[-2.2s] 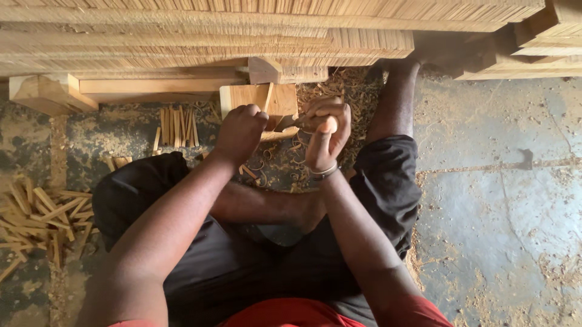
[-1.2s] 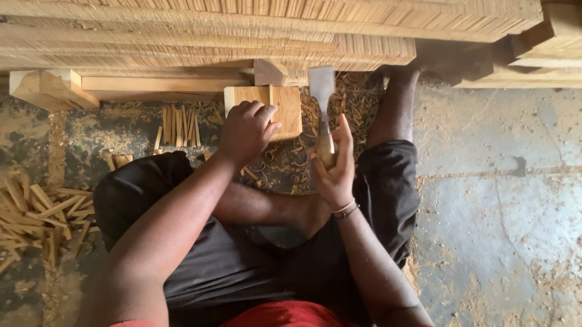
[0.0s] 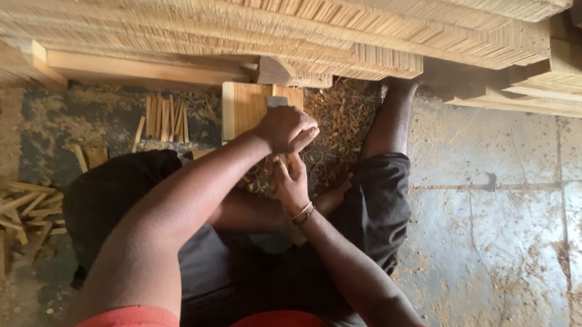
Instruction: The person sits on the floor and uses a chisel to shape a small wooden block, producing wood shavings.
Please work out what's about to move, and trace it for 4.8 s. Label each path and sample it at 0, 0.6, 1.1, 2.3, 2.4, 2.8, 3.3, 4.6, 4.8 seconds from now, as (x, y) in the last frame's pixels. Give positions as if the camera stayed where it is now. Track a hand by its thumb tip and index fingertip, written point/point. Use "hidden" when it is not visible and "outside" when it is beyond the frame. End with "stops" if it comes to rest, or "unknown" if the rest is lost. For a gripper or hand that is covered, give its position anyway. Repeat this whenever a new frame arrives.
wide-blade chisel with wooden handle: (281, 138) (283, 127) (290, 153) (341, 131) (347, 135) (344, 136) (308, 133) (277, 155) (282, 151)
thin wooden stick: (274, 92) (274, 92) (274, 92) (274, 92) (261, 93) (214, 97) (163, 102) hidden hidden
left hand: (315, 133)/(307, 133) (317, 114)/(305, 117) (322, 153)/(313, 152) (285, 91)/(270, 94) (288, 105)/(273, 91) (269, 94)/(265, 104) (171, 101)/(161, 100) (31, 185)/(20, 182) (22, 168)/(14, 169)
right hand: (275, 157)/(273, 151) (277, 144)/(273, 140) (285, 169)/(283, 161) (337, 150)/(348, 125) (342, 151)/(353, 127) (339, 147)/(350, 126) (306, 151)/(314, 124) (274, 173)/(278, 146) (281, 173)/(284, 144)

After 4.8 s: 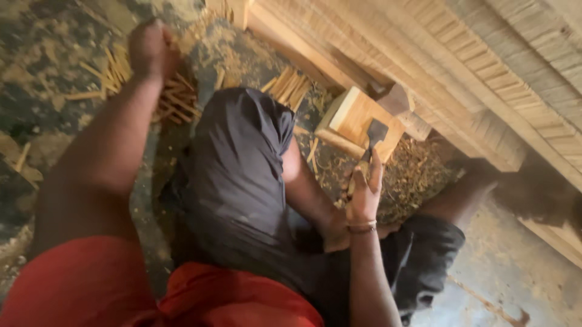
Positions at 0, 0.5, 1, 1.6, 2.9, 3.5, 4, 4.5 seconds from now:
wide-blade chisel with wooden handle: (368, 153) (376, 154) (383, 150) (380, 155) (387, 162) (381, 170) (359, 176) (363, 170)
thin wooden stick: hidden (349, 61) (371, 106) (388, 110) (377, 120) (383, 119) stops
left hand: (171, 40)/(167, 37) (366, 38)/(360, 32) (387, 85)/(374, 91) (404, 113)/(411, 98) (372, 140)/(380, 132) (384, 145)/(392, 130) (389, 199)/(378, 193) (394, 189)/(379, 184)
right hand: (356, 170)/(372, 150) (365, 169)/(381, 150) (369, 165)/(386, 148) (367, 169)/(383, 151) (376, 173)/(392, 157) (366, 184)/(387, 167) (335, 197)/(336, 199) (342, 186)/(344, 186)

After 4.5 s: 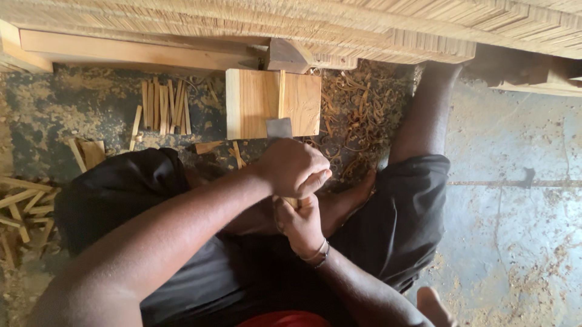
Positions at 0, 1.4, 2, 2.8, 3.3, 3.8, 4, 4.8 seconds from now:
wide-blade chisel with wooden handle: (286, 171) (360, 138) (314, 148) (300, 182) (291, 173) (289, 155) (290, 158) (292, 121)
left hand: (326, 176)/(311, 176) (281, 97)/(276, 104) (278, 120)/(274, 117) (333, 183)/(324, 181) (333, 174)/(319, 175) (331, 152)/(315, 154) (333, 147)/(313, 151) (340, 118)/(322, 124)
right hand: (277, 198)/(278, 198) (340, 157)/(369, 127) (304, 170)/(321, 138) (290, 205)/(294, 190) (285, 199)/(287, 198) (280, 177)/(283, 176) (282, 173)/(285, 174) (285, 149)/(286, 145)

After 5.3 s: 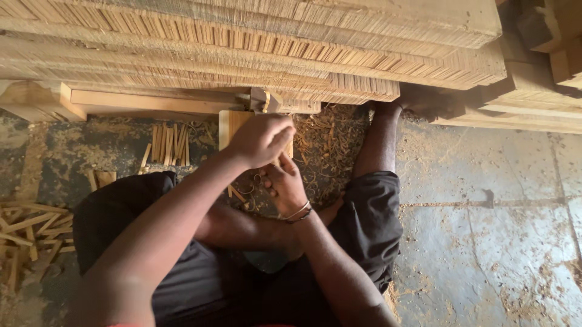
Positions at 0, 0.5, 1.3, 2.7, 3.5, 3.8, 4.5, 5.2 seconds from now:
wide-blade chisel with wooden handle: (274, 150) (294, 141) (294, 152) (269, 189) (267, 188) (273, 188) (285, 180) (288, 174)
left hand: (291, 129)/(287, 135) (262, 141)/(253, 121) (247, 136)/(248, 131) (304, 189)/(292, 193) (294, 169)/(290, 172) (254, 135)/(263, 131) (262, 140)/(265, 136) (257, 145)/(258, 146)
right hand: (267, 164)/(269, 145) (295, 162)/(300, 135) (290, 171)/(301, 146) (266, 215)/(267, 211) (264, 213)/(268, 189) (269, 215)/(280, 180) (278, 205)/(291, 173) (281, 203)/(296, 169)

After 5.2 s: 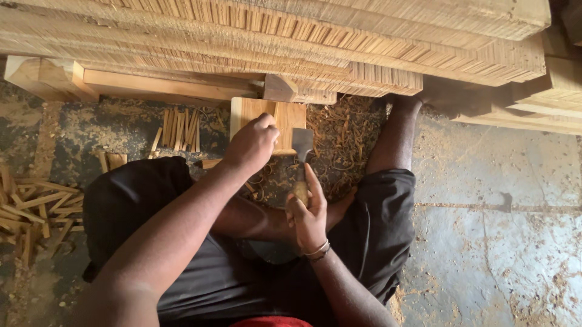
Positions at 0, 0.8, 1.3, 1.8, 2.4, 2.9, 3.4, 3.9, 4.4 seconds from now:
wide-blade chisel with wooden handle: (301, 169) (293, 172) (281, 182) (279, 177) (282, 163) (271, 150) (333, 146) (328, 140) (312, 148)
curled wood shaving: hidden hidden hidden hidden hidden (261, 113) (268, 114) (279, 127) (283, 218)
left hand: (270, 136)/(271, 137) (271, 131)/(267, 134) (313, 187)/(302, 188) (312, 170)/(304, 173) (313, 146)/(307, 147) (309, 130)/(303, 130) (268, 117)/(258, 106) (275, 131)/(276, 132) (268, 131)/(270, 129)
right hand: (293, 198)/(310, 163) (286, 197)/(298, 164) (272, 207)/(276, 201) (273, 195)/(274, 198) (271, 174)/(272, 167) (260, 162)/(263, 153) (316, 165)/(340, 136) (311, 162)/(333, 135) (301, 170)/(320, 141)

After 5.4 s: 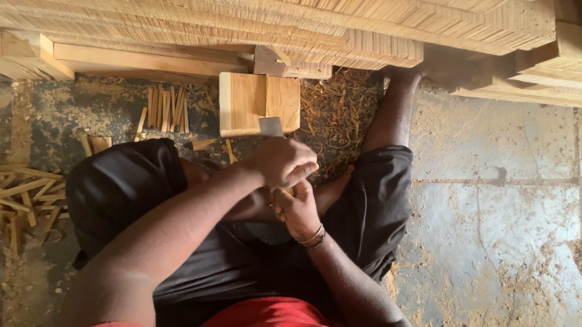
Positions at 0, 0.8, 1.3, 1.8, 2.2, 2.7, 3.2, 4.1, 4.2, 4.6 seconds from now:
wide-blade chisel with wooden handle: (279, 163) (274, 163) (272, 155) (273, 122) (278, 128) (278, 132) (293, 114) (302, 134) (301, 136) (291, 140)
thin wooden stick: (267, 96) (267, 96) (267, 96) (267, 96) (267, 96) (267, 96) (269, 101) (272, 107) (271, 104) (266, 94)
left hand: (316, 168)/(309, 169) (314, 159)/(308, 159) (310, 147)/(304, 148) (313, 110)/(300, 117) (313, 127)/(305, 130) (317, 123)/(315, 122) (276, 71)/(277, 77) (269, 102)/(274, 88) (275, 120)/(266, 99) (274, 110)/(263, 98)
right hand: (276, 188)/(276, 178) (272, 187)/(272, 184) (267, 178)/(269, 172) (267, 144)/(268, 138) (272, 154)/(274, 148) (273, 155)/(275, 146) (287, 144)/(299, 110) (292, 158)/(309, 126) (292, 159)/(306, 127) (283, 164)/(297, 132)

